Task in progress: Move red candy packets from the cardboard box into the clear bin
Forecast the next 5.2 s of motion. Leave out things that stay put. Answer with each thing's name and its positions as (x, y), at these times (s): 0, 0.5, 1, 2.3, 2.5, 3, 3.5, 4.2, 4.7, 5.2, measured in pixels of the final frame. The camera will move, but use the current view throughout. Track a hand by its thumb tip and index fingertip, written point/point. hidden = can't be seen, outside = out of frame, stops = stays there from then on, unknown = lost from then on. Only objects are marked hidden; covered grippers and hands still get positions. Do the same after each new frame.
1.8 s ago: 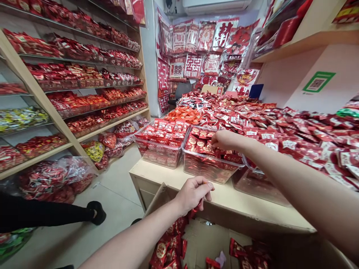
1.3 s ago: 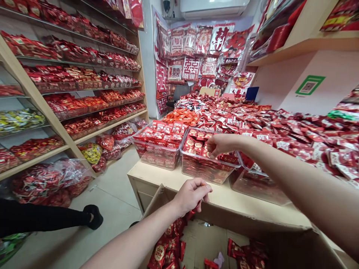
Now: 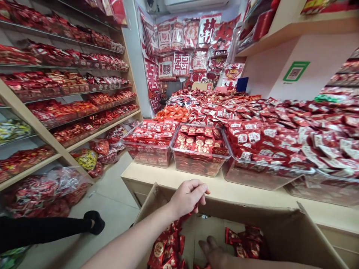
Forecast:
red and gold candy packet: hidden hidden (216, 186) (211, 187) (211, 193) (209, 187) (203, 182) (210, 177) (194, 129) (192, 135)
left hand: (206, 185)/(209, 195) (208, 187)/(210, 195) (216, 194)/(221, 195) (209, 183)/(214, 194) (208, 184)/(212, 198) (203, 179)/(208, 193) (198, 173)/(202, 186) (189, 168)/(200, 184) unknown

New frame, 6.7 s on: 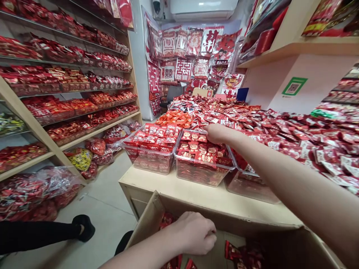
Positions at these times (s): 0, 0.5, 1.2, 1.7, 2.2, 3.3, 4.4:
red and gold candy packet: hidden hidden (217, 223) (215, 194) (212, 196) (212, 189) (199, 145)
left hand: (214, 239)/(214, 236) outside (216, 221)/(211, 219) (208, 188)/(210, 189) (211, 195)/(204, 176) (209, 193)/(203, 190) (201, 187)/(202, 190)
right hand: (205, 139)/(205, 136) outside (226, 229)/(229, 244) (224, 197)/(220, 201) (219, 209)/(215, 195) (220, 208)/(218, 197) (199, 151)/(197, 150)

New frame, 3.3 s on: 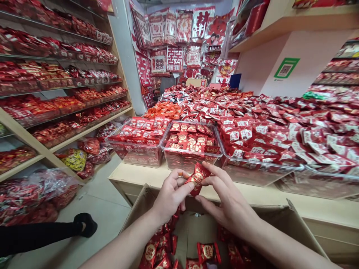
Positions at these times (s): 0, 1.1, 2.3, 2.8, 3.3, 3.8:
red and gold candy packet: (197, 179) (183, 136) hidden hidden hidden hidden
red and gold candy packet: hidden hidden hidden hidden (175, 217) (183, 198)
left hand: (193, 182)/(188, 180) (184, 177)/(186, 180) (199, 196)/(201, 198) (200, 200)/(203, 201) (187, 182)/(192, 188) (178, 170)/(183, 174)
right hand: (204, 196)/(202, 186) (183, 141)/(182, 140) (183, 143)/(183, 138) (185, 142)/(189, 140) (181, 141)/(188, 144) (184, 200)/(188, 200)

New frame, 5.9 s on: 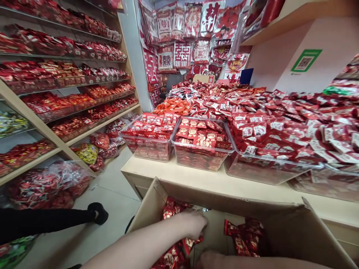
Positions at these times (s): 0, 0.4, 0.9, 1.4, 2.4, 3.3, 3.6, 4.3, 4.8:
red and gold candy packet: hidden (239, 225) (239, 202) (235, 193) (214, 170) (206, 127) hidden hidden hidden
red and gold candy packet: hidden (220, 231) (216, 196) (210, 185) (204, 193) (185, 181) (186, 181) (188, 182) (211, 171)
red and gold candy packet: hidden (199, 212) (200, 176) (194, 179) (192, 175) (176, 166) (176, 167) (177, 168) (189, 175)
left hand: (212, 238)/(206, 238) (206, 188)/(217, 208) (203, 174)/(211, 168) (203, 174)/(209, 177) (207, 176)/(210, 171) (184, 161)/(186, 168) (184, 163)/(185, 169) (187, 166)/(188, 171) (204, 177)/(206, 171)

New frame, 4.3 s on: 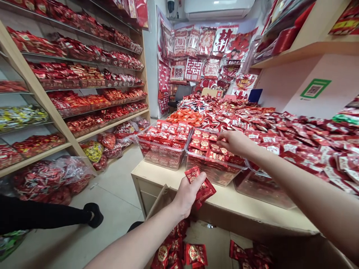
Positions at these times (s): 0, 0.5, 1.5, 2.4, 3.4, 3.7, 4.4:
red and gold candy packet: (204, 191) (228, 183) (219, 182) (222, 178) hidden hidden hidden
red and gold candy packet: (194, 176) (205, 184) (198, 176) (207, 190) (207, 194) (206, 192) (204, 191)
left hand: (205, 174)/(204, 180) (221, 188)/(222, 182) (215, 180)/(210, 171) (221, 193)/(219, 188) (216, 192)/(219, 192) (215, 192)/(218, 192) (214, 191)/(215, 190)
right hand: (218, 144)/(217, 146) (231, 178)/(232, 185) (226, 185)/(225, 183) (224, 189)/(225, 178) (231, 147)/(230, 145) (237, 149)/(236, 148) (223, 150)/(225, 151)

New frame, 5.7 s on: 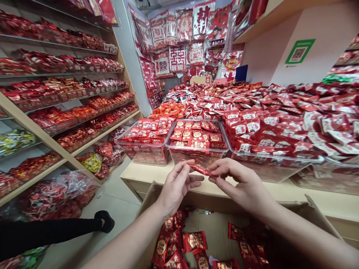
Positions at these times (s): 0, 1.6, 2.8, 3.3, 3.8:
red and gold candy packet: (200, 170) (203, 179) (199, 123) hidden hidden
left hand: (189, 167)/(194, 163) (200, 177)/(194, 178) (193, 136)/(197, 133) outside/(206, 258) (214, 265)/(196, 240)
right hand: (213, 179)/(214, 178) (205, 194)/(200, 177) (209, 133)/(209, 132) (210, 263)/(227, 258) (205, 260)/(215, 254)

